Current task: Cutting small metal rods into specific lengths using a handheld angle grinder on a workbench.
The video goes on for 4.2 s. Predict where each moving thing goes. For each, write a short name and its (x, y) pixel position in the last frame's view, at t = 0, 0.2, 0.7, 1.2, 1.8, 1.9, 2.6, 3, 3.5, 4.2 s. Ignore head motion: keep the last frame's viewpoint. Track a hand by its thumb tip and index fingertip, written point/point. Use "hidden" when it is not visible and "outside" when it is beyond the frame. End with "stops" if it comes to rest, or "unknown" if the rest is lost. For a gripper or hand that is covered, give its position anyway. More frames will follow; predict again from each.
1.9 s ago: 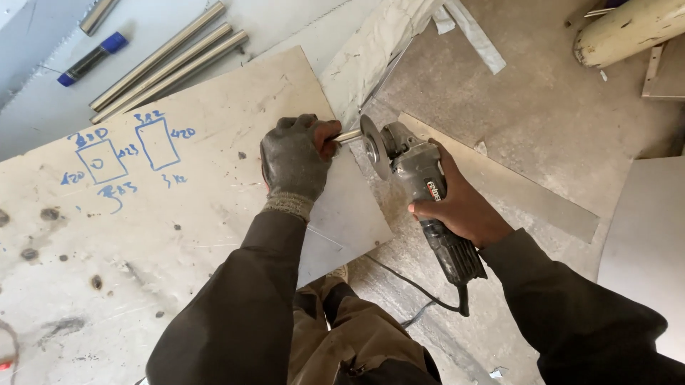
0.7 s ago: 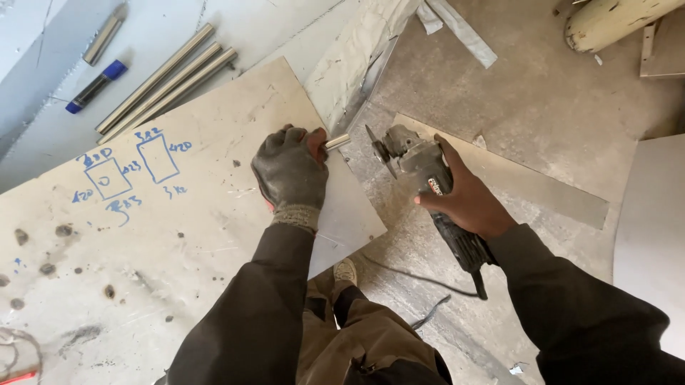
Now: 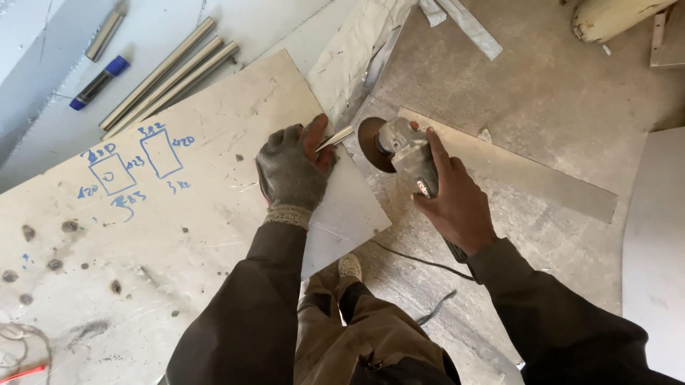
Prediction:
angle grinder: (420, 171) (403, 155) (406, 159) (405, 164) (404, 164) (398, 160) (396, 159) (442, 191) (456, 301) (218, 260)
medium-length steel rod: (334, 139) (331, 141) (333, 139) (337, 135) (337, 135) (334, 137) (334, 136) (340, 140) (194, 105) (92, 118)
left hand: (330, 148)/(322, 120) (328, 149)/(323, 135) (333, 147)/(325, 119) (329, 135)/(320, 129) (325, 143)/(319, 134) (325, 141)/(317, 135) (326, 139)/(321, 132) (328, 149)/(319, 134) (151, 132)/(162, 125) (148, 330)/(191, 247)
right hand: (416, 198)/(430, 129) (404, 183)/(415, 114) (404, 188)/(422, 123) (402, 192)/(422, 129) (400, 192)/(424, 130) (394, 185)/(416, 122) (393, 187)/(416, 123) (422, 223)/(461, 155) (419, 317)/(489, 225) (148, 257)/(266, 181)

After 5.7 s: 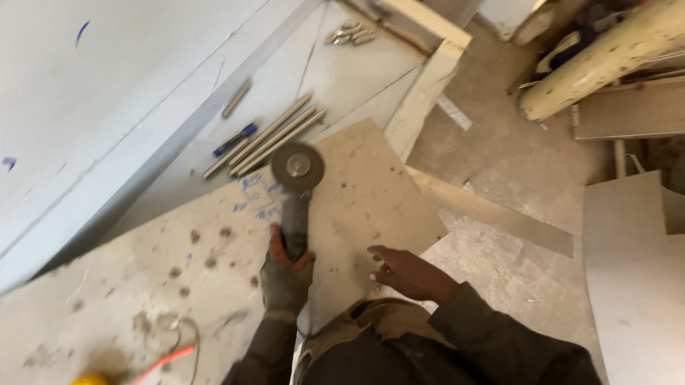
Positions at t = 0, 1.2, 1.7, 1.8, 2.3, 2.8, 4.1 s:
angle grinder: (295, 209) hidden hidden hidden (299, 229) stops
short steel tube: (363, 34) (363, 34) (358, 52) (361, 56) (392, 85) (401, 178) (293, 294)
short steel tube: (364, 40) (364, 40) (358, 59) (361, 61) (387, 76) (391, 165) (275, 273)
right hand: (370, 275)/(368, 251) (374, 43)/(369, 32) (361, 61)/(364, 51) (364, 63)/(365, 59) (376, 79)/(388, 84) (390, 155)/(381, 156) (277, 282)/(276, 263)

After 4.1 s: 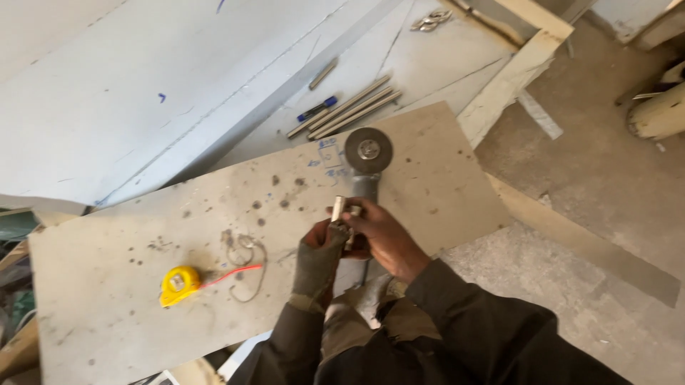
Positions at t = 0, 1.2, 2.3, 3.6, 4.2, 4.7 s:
angle grinder: (366, 184) (366, 184) (368, 190) (400, 226) (430, 178) (441, 209)
short steel tube: (351, 227) (332, 233) (336, 243) (272, 162) (345, 237) (366, 244)
short steel tube: (338, 210) (287, 128) stops
left hand: (342, 222)/(337, 214) (334, 244)/(332, 223) (334, 250)/(337, 241) (281, 158)/(284, 169) (376, 260)/(365, 245) (406, 256)/(383, 244)
right hand: (340, 211)/(341, 200) (331, 230)/(333, 221) (343, 203)/(366, 196) (379, 237)/(390, 233) (419, 176)/(404, 173) (432, 195)/(431, 195)

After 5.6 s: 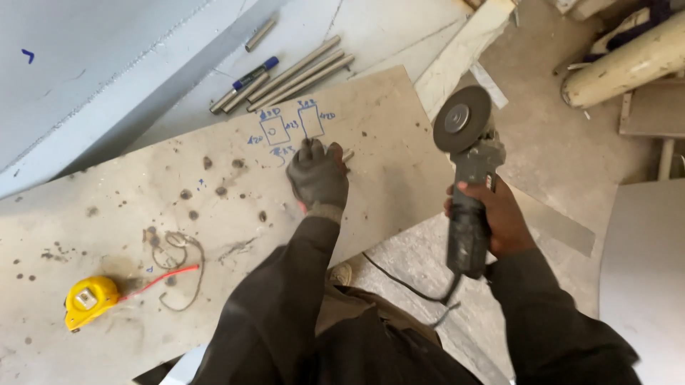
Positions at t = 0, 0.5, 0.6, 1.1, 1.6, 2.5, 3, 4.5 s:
angle grinder: (471, 187) (445, 173) (433, 173) (419, 179) (411, 179) (400, 167) (398, 165) (414, 177)
short steel tube: (347, 157) (340, 153) (342, 155) (341, 151) (342, 150) (334, 153) (333, 153) (350, 157)
left hand: (344, 167)/(333, 152) (331, 165)/(324, 154) (335, 164)/(330, 157) (337, 160)/(327, 152) (326, 149)/(314, 158) (325, 149)/(310, 146) (325, 149)/(313, 138) (345, 154)/(338, 165)
right hand: (455, 182)/(460, 177) (434, 186)/(434, 144) (423, 189)/(426, 133) (406, 196)/(407, 139) (393, 195)/(401, 142) (381, 183)/(394, 133) (381, 183)/(393, 133) (399, 193)/(407, 140)

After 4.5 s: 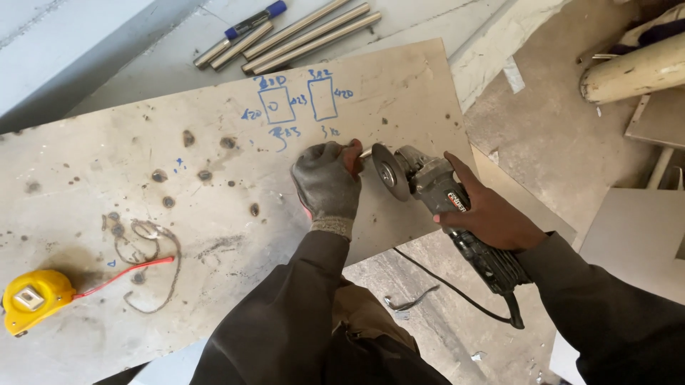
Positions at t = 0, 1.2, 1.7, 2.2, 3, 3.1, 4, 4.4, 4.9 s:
angle grinder: (447, 199) (443, 192) (445, 193) (442, 190) (463, 198) (473, 206) (455, 211) (448, 200) (448, 195)
left hand: (360, 149)/(351, 161) (360, 156)/(357, 148) (355, 156)/(357, 147) (356, 159)/(352, 155) (357, 159)/(353, 158) (361, 165)/(355, 159) (365, 149)/(352, 156) (364, 151)/(357, 162) (360, 145)/(354, 149)
right hand: (430, 219)/(443, 148) (431, 208)/(442, 145) (429, 209)/(443, 147) (421, 206)/(439, 145) (434, 223)/(459, 152) (448, 227)/(472, 153) (438, 228)/(455, 160) (434, 217)/(451, 152) (425, 214)/(445, 148)

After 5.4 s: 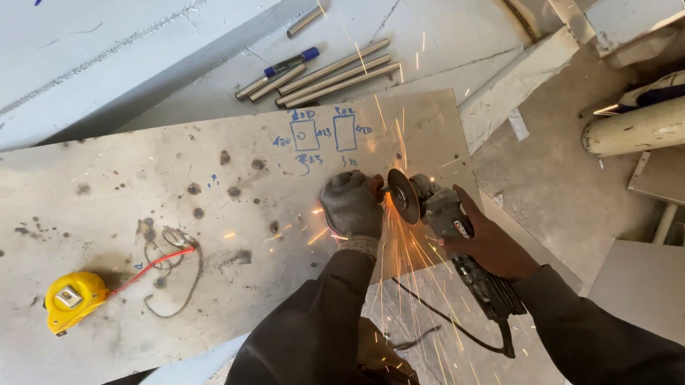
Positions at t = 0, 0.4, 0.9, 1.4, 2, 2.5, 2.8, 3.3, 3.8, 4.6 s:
angle grinder: (453, 226) (451, 223) (449, 221) (491, 230) (491, 247) (474, 251) (466, 248) (463, 239) (459, 236) (454, 231)
short steel tube: (383, 189) (383, 188) (384, 188) (392, 189) (402, 193) (396, 192) (398, 188) (391, 189) stops
left hand: (380, 187)/(374, 184) (379, 178)/(370, 184) (377, 172)/(373, 180) (368, 179)/(370, 181) (379, 183)/(382, 182) stops
right hand: (437, 240)/(455, 185) (433, 238)/(452, 182) (431, 237)/(451, 179) (476, 242)/(500, 184) (480, 262)/(499, 205) (462, 267)/(479, 208) (451, 264)/(469, 204) (445, 256)/(463, 194) (444, 251)/(461, 193) (438, 245)/(458, 188)

